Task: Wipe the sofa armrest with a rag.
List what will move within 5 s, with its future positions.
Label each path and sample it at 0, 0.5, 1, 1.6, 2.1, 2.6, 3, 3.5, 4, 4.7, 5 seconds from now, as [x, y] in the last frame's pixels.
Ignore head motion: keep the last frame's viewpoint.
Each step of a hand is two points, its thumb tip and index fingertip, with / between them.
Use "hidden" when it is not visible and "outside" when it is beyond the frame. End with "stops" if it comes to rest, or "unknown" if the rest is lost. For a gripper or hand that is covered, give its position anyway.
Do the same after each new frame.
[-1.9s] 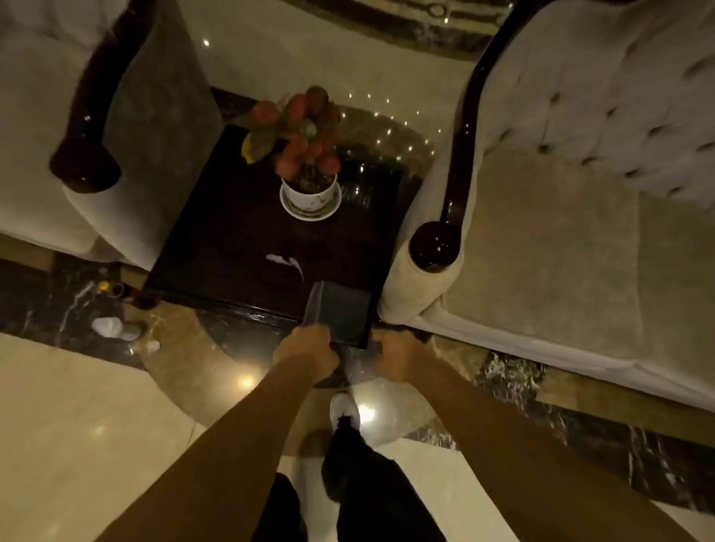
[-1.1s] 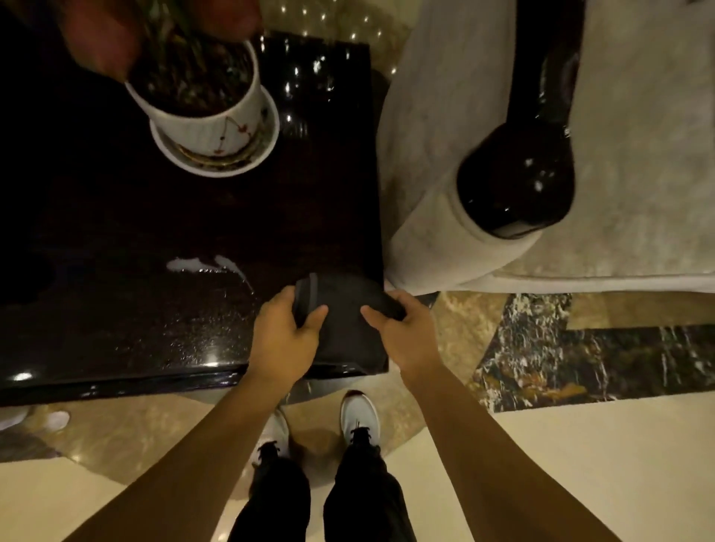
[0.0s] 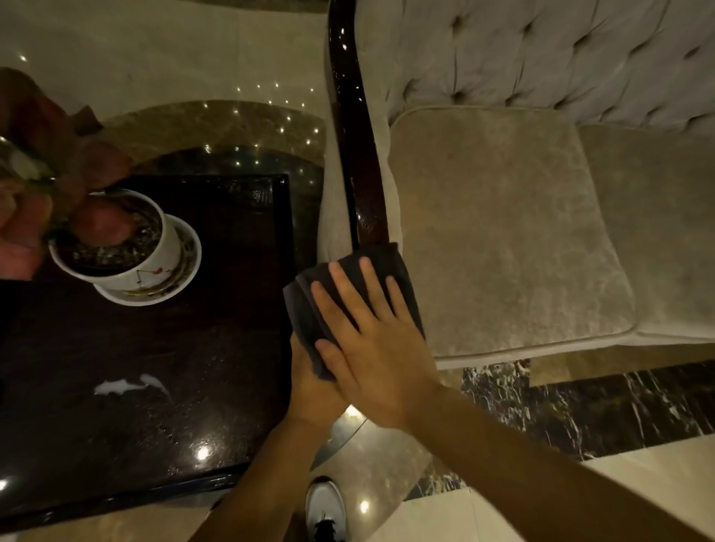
dark grey rag: [349, 300] [343, 289] [356, 214] [348, 142] [333, 2] outside outside outside outside outside outside
left hand: [340, 333]/[337, 298] [385, 346]/[352, 316] [399, 355]/[338, 280] [406, 275]/[341, 226] [373, 97]/[322, 70] [354, 23]/[331, 22] outside outside outside outside outside
right hand: [319, 337]/[316, 287] [322, 299]/[314, 249] [334, 230]/[349, 171] [330, 187]/[341, 107] [313, 43]/outside outside outside outside outside outside outside

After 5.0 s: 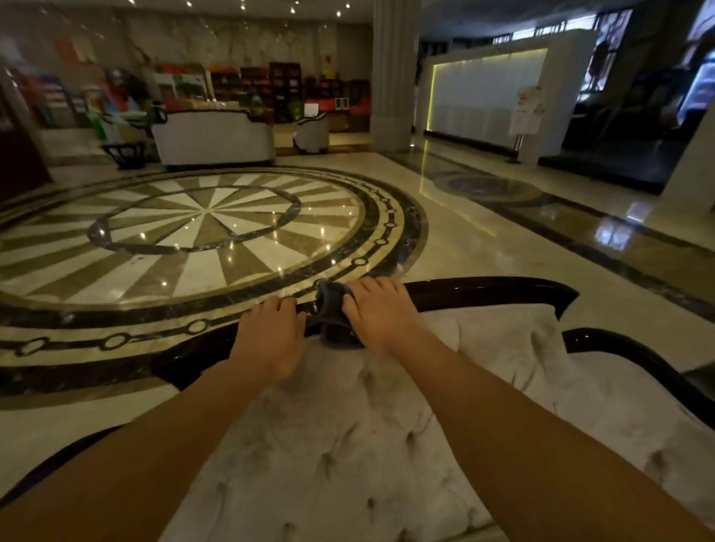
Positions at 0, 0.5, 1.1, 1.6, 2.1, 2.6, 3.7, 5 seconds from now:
dark grey rag: [338, 313] [459, 294] [529, 291] [565, 348] [638, 366] outside outside hidden
left hand: [304, 311]/[297, 307] [429, 293]/[404, 283] [519, 283]/[484, 282] [598, 327]/[572, 311] [630, 352]/[619, 329] outside outside unknown
right hand: [349, 301]/[347, 291] [473, 306]/[474, 288] [550, 284]/[542, 286] [555, 338]/[541, 328] [665, 370]/[654, 368] outside outside unknown

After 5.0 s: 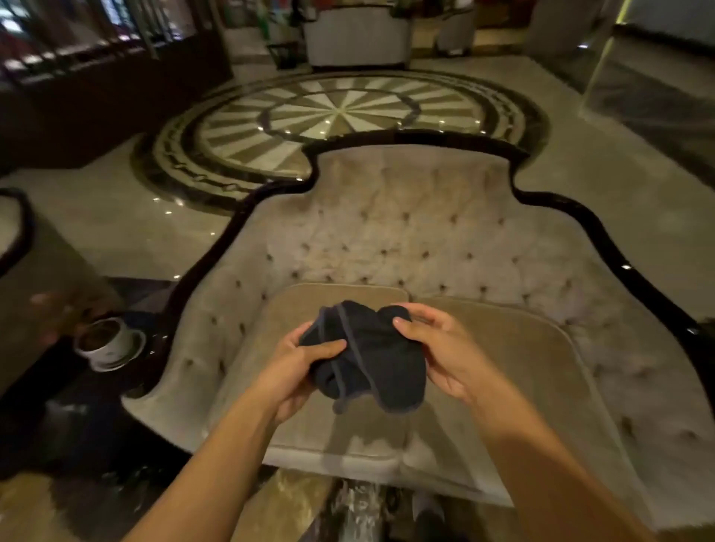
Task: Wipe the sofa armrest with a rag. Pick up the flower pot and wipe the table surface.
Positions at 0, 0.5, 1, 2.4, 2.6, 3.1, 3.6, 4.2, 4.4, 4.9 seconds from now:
dark grey rag: [366, 355] [89, 382] outside [100, 428] [135, 396] [107, 440] [165, 345] [164, 329] [106, 364] [89, 371]
white flower pot with red-leaved plant and saucer: [105, 340] [105, 340] [105, 340] [105, 340] [105, 340] [106, 341] [79, 324] [51, 334] [46, 334] [41, 329]
left hand: [349, 346]/[345, 324] [61, 399]/[56, 377] outside [72, 391]/[75, 385] [90, 366]/[89, 365] [110, 361]/[113, 361] [85, 348]/[87, 347] [60, 365]/[59, 362] [61, 361]/[62, 359] [58, 356]/[63, 352]
right hand: [392, 326]/[387, 312] [101, 342]/[112, 336] outside [89, 432]/[111, 414] [123, 395]/[142, 377] [93, 440]/[118, 423] [153, 340]/[172, 329] [152, 326]/[168, 315] [90, 367]/[101, 352] [71, 376]/[77, 362]

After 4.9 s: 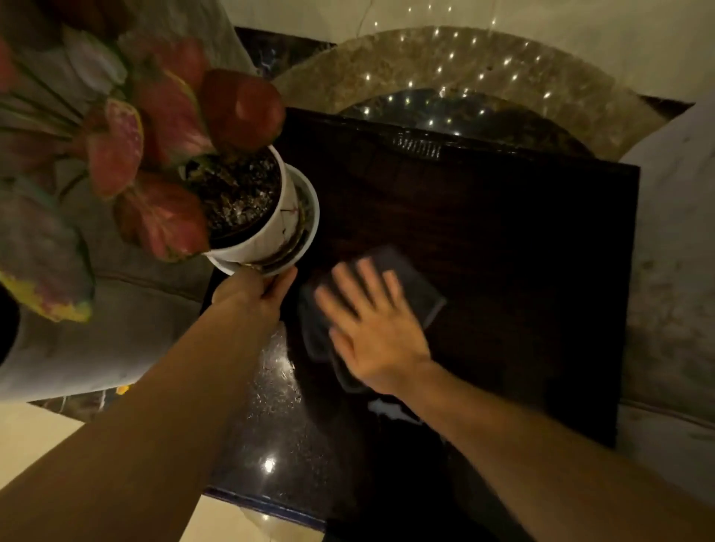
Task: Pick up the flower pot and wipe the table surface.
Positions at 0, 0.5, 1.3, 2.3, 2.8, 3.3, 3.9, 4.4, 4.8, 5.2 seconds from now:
dark grey rag: [369, 313] [363, 234] [368, 180] [555, 390] [453, 434] [382, 437] [428, 418] [475, 385] [532, 498] [507, 537]
white flower pot with red-leaved plant and saucer: [240, 207] [224, 222] [216, 219] [425, 242] [347, 270] [277, 301] [289, 300] [369, 264] [444, 291] [445, 321]
left hand: [272, 265]/[277, 253] [264, 277]/[253, 271] [250, 286]/[235, 274] [381, 279]/[376, 264] [322, 295]/[312, 288] [270, 318]/[259, 304] [272, 320]/[270, 309] [337, 306]/[334, 284] [386, 315]/[389, 307] [362, 371]/[350, 363]
right hand: [334, 327]/[325, 285] [325, 254]/[313, 217] [343, 197]/[330, 166] [529, 396]/[522, 349] [423, 437]/[422, 390] [352, 445]/[345, 403] [396, 426]/[389, 384] [450, 402]/[435, 365] [502, 514]/[488, 470] [456, 541]/[463, 487]

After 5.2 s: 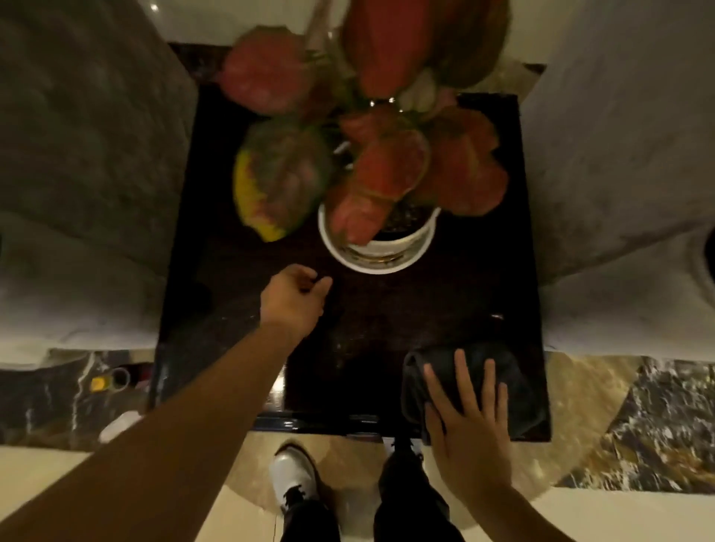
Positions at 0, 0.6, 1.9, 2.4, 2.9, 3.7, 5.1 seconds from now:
dark grey rag: [469, 389] [236, 259] [316, 336] [462, 379] [471, 427] [523, 459] [491, 379]
left hand: [327, 280]/[317, 279] [221, 424]/[161, 376] [326, 418]/[277, 345] [445, 418]/[432, 373] [446, 410]/[450, 386] [468, 415]/[459, 401] [491, 407]/[477, 356]
right hand: [430, 405]/[430, 365] [200, 279]/[195, 246] [294, 369]/[281, 330] [449, 407]/[438, 374] [480, 405]/[486, 384] [529, 479]/[540, 456] [504, 395]/[507, 348]

